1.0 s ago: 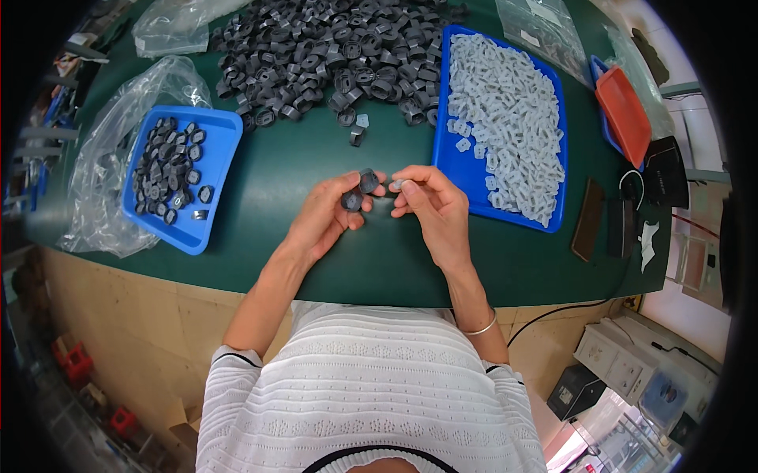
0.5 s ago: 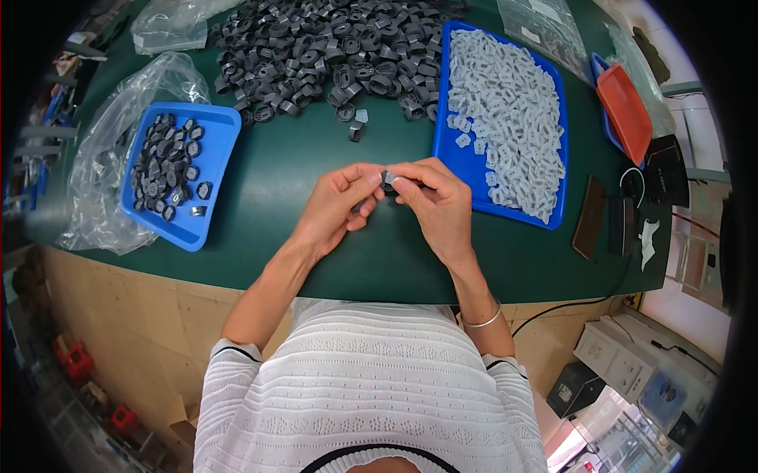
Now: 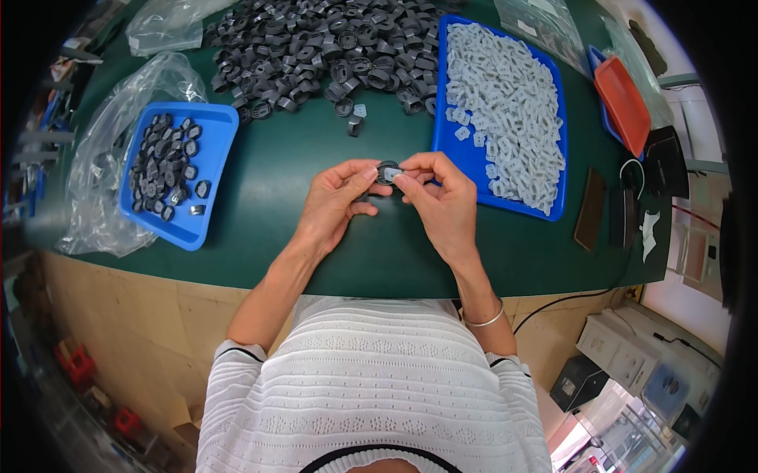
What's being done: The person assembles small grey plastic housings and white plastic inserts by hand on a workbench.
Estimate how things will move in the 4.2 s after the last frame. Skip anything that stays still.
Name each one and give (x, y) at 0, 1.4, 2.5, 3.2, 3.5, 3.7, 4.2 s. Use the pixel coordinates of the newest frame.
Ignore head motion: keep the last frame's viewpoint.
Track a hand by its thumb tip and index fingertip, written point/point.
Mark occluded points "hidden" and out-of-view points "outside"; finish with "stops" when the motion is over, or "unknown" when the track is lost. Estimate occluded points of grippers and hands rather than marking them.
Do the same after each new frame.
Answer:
grey plastic housing: (387, 173) (375, 176) (381, 203) (373, 186) (353, 183) (306, 192) hidden
grey plastic housing: hidden (336, 188) (346, 202) hidden hidden hidden hidden
white plastic insert: (391, 174) (375, 176) (385, 203) hidden hidden hidden hidden
white plastic insert: (360, 110) (360, 110) (360, 110) (360, 110) (360, 110) (361, 110) (391, 116)
left hand: (374, 171)/(383, 167) (362, 177)/(367, 166) (378, 206)/(380, 198) (363, 188)/(367, 195) (335, 178)/(342, 186) (305, 153)/(318, 166) (364, 134)/(361, 114)
right hand: (398, 178)/(403, 174) (380, 190)/(377, 167) (381, 217)/(377, 201) (375, 194)/(380, 178) (377, 173)/(374, 160) (380, 119)/(375, 109) (403, 118)/(395, 120)

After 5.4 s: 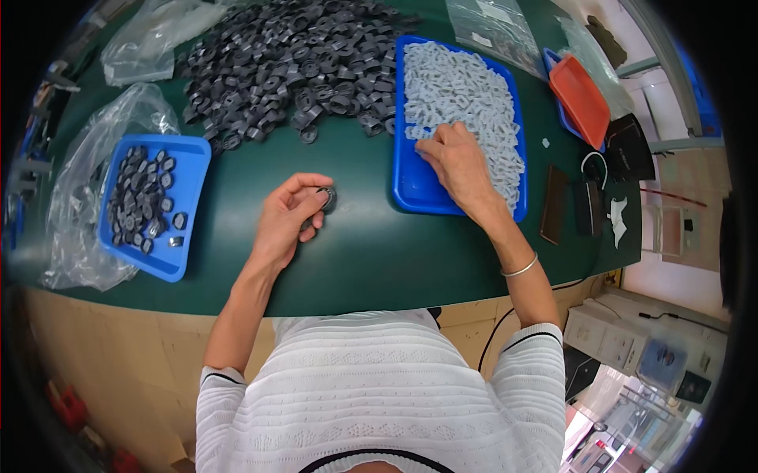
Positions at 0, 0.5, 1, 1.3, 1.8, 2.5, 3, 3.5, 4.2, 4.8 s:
grey plastic housing: hidden (308, 216) (311, 215) (321, 233) (320, 243) (320, 236) (319, 231) (314, 230) (325, 246) (316, 244)
grey plastic housing: (327, 199) (338, 207) (343, 210) (345, 210) (349, 217) (351, 207) (355, 204) (346, 202) (357, 249) (349, 244)
white plastic insert: hidden (366, 199) (365, 204) (364, 204) (361, 208) (354, 209) (355, 207) hidden hidden hidden
left hand: (325, 196)/(328, 185) (337, 209)/(343, 194) (341, 207)/(343, 198) (334, 204)/(347, 195) (334, 212)/(344, 201) (342, 215)/(344, 194) (348, 218)/(349, 194) (340, 213)/(338, 192) (360, 249)/(358, 236) (338, 237)/(346, 240)
right hand: (429, 156)/(424, 148) (369, 208)/(368, 191) (371, 201)/(361, 201) (376, 198)/(362, 200) (372, 208)/(361, 203) (364, 211)/(369, 203) (363, 203)/(365, 193) (353, 204)/(346, 189) (358, 263)/(355, 242) (349, 236)/(349, 247)

